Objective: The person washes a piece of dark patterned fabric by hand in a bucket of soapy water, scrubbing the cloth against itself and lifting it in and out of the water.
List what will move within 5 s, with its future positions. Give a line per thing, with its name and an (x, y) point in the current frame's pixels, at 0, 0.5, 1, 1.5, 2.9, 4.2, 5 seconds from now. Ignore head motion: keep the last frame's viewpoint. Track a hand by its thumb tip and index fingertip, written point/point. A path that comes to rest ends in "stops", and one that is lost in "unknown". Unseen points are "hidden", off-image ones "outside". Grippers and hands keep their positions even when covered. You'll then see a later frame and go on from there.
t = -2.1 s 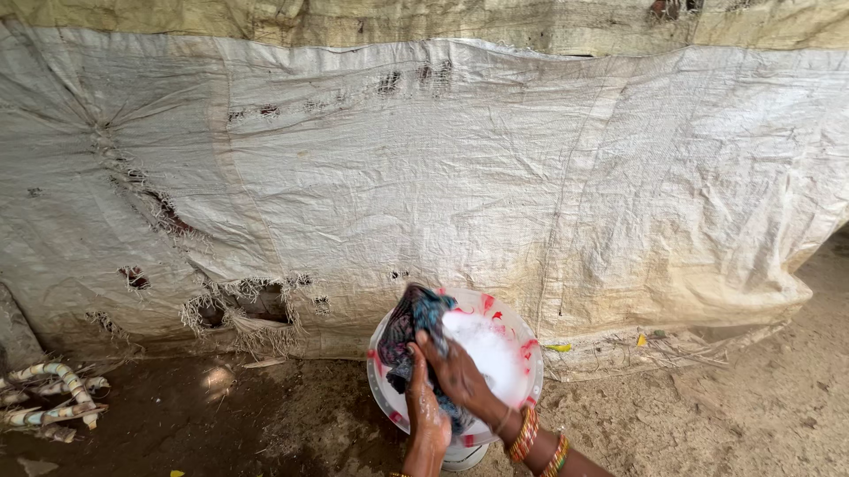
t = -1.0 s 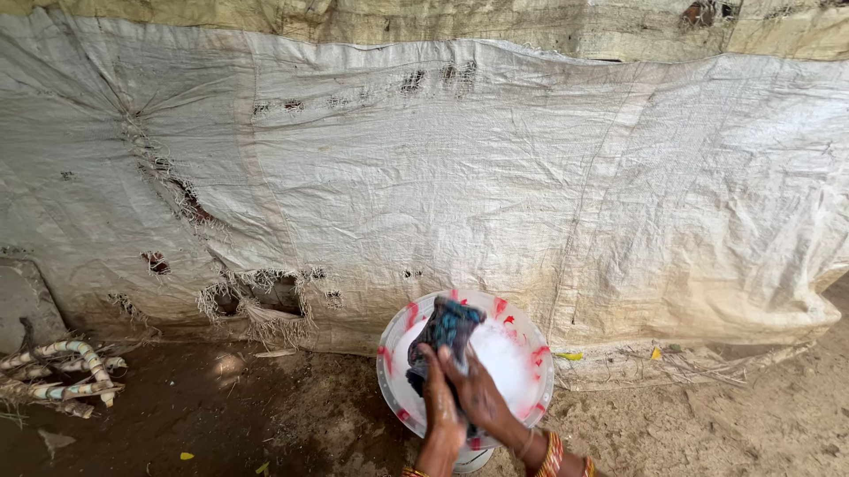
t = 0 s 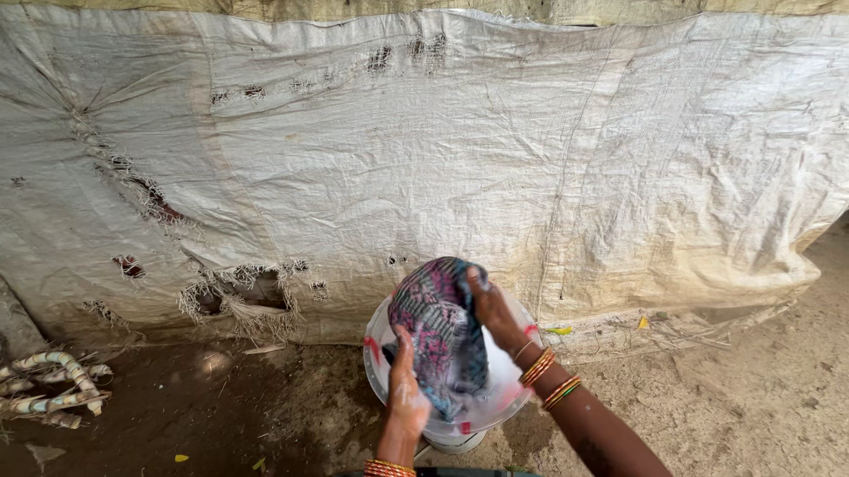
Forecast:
dark patterned cloth: (439, 331) (449, 338) (452, 354) (464, 357) (436, 336) (453, 334) (462, 333)
left hand: (398, 336)/(404, 330) (376, 327)/(383, 333) (426, 342)/(430, 336) (432, 348)/(426, 344) (397, 357)/(399, 353) (416, 336)/(449, 339) (392, 344)/(378, 356)
right hand: (474, 278)/(482, 306) (517, 268)/(503, 283) (483, 335)/(485, 326) (497, 316)/(483, 317) (427, 358)/(409, 346) (432, 363)/(426, 345) (529, 272)/(501, 283)

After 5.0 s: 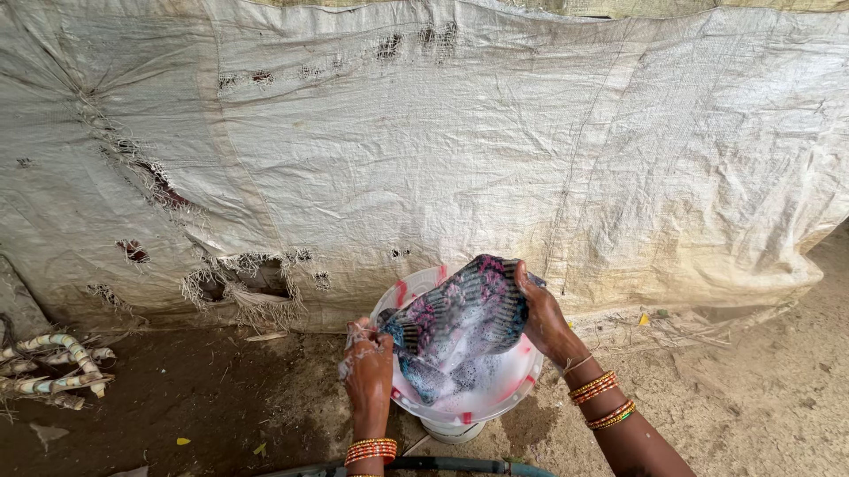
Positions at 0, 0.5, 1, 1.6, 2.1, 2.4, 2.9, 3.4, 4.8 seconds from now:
dark patterned cloth: (456, 325) (465, 302) (454, 277) (453, 330) (489, 332) (455, 346) (470, 314) (468, 337) (459, 314)
left hand: (388, 336)/(373, 349) (360, 322)/(379, 312) (392, 284)/(380, 299) (447, 353)/(430, 345) (439, 367)/(430, 372) (432, 337)/(431, 331) (406, 262)/(390, 277) (448, 310)/(419, 277) (394, 300)/(371, 308)
right hand: (523, 264)/(495, 275) (551, 230)/(522, 246) (498, 249)/(492, 237) (455, 364)/(479, 376) (482, 381)/(484, 382) (461, 370)/(456, 369) (487, 254)/(508, 244) (487, 295)/(490, 290) (522, 249)/(516, 234)

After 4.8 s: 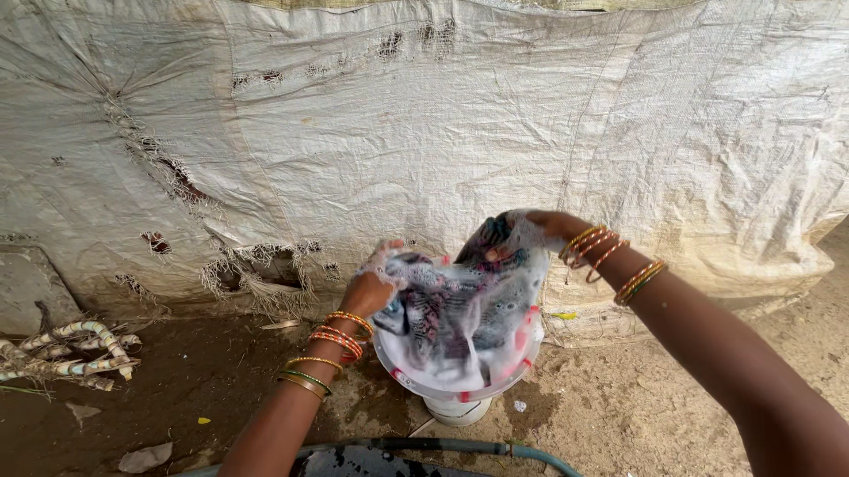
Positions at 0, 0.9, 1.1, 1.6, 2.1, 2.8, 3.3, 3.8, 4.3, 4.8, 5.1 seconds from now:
dark patterned cloth: (462, 298) (456, 323) (480, 325) (464, 335) (431, 304) (452, 313) (444, 318) (454, 331) (466, 346) (469, 324) (456, 358)
left hand: (399, 284)/(379, 291) (443, 372)/(431, 365) (441, 371)/(433, 370) (419, 345)/(412, 345) (422, 255)/(410, 243) (406, 292)/(392, 256) (436, 354)/(435, 334) (441, 370)/(438, 367) (419, 341)/(415, 339) (423, 328)/(422, 334) (440, 351)/(442, 347)
right hand: (522, 236)/(518, 223) (484, 346)/(481, 338) (478, 354)/(478, 357) (499, 316)/(491, 309) (487, 308)/(472, 295) (485, 273)/(483, 267) (477, 347)/(458, 325) (491, 358)/(490, 357) (495, 344)/(492, 341) (476, 304)/(468, 281) (482, 370)/(472, 364)

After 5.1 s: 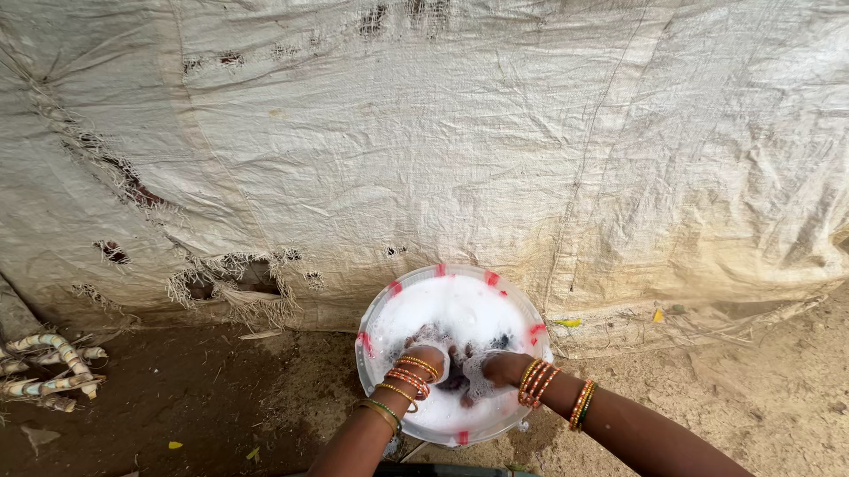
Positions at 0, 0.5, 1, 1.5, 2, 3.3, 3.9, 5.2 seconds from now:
dark patterned cloth: (455, 371) (472, 337) (471, 342) (464, 345) (478, 322) (457, 341) (454, 335) hidden
left hand: (437, 364)/(439, 358) (420, 354)/(415, 358) (442, 369)/(436, 372) (442, 381)/(440, 385) (450, 354)/(440, 353) (438, 373)/(439, 348) (412, 325)/(408, 326) (451, 382)/(446, 375)
right hand: (484, 387)/(472, 378) (488, 339)/(490, 339) (482, 341)/(484, 336) (469, 362)/(472, 356) (491, 312)/(486, 290) (483, 378)/(481, 372) (499, 325)/(494, 317) (478, 394)/(478, 392)

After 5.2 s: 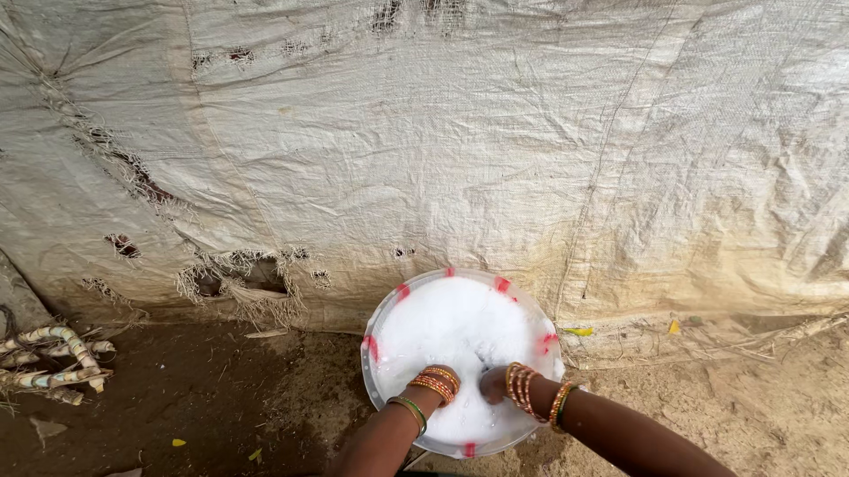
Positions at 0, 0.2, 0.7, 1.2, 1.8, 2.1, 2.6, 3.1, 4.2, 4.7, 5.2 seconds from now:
dark patterned cloth: hidden hidden (461, 290) (462, 278) (449, 345) (434, 330) (436, 326) (428, 323) (464, 342) (471, 259) (463, 300)
left hand: (455, 395)/(450, 388) (438, 385)/(433, 376) (414, 230)/(406, 223) (395, 171)/(393, 170) (453, 397)/(445, 383) (443, 395)/(439, 400) (444, 392)/(440, 394) (433, 390)/(429, 386) (427, 327)/(423, 330) (404, 159)/(406, 160) (420, 250)/(418, 247)
right hand: (482, 408)/(482, 406) (484, 389)/(492, 391) (520, 242)/(497, 219) (541, 184)/(511, 159) (495, 415)/(502, 411) (477, 391)/(477, 387) (505, 305)/(489, 305) (519, 358)/(507, 367) (507, 349)/(502, 342) (526, 155)/(524, 134) (530, 244)/(502, 219)

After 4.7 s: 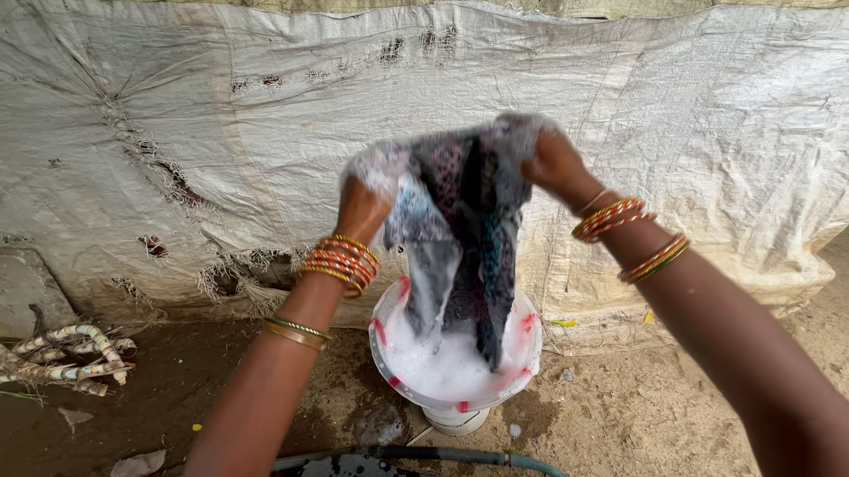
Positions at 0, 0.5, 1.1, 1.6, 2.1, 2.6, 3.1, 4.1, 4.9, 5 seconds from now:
dark patterned cloth: (458, 228) (453, 267) (453, 339) (458, 330) (459, 341) (468, 328) (473, 335) (459, 338) (454, 182) (459, 191)
left hand: (407, 150)/(408, 153) (418, 229)/(416, 229) (438, 375)/(431, 379) (402, 344)/(397, 347) (425, 363)/(420, 365) (415, 337)/(411, 338) (437, 368)/(434, 368) (412, 348)/(413, 346) (427, 273)/(429, 269) (430, 272)/(432, 268)
right hand: (497, 147)/(496, 133) (503, 216)/(482, 201) (487, 371)/(487, 370) (477, 333)/(466, 303) (480, 355)/(477, 351) (478, 320)/(471, 303) (496, 371)/(497, 371) (496, 344)/(492, 333) unknown

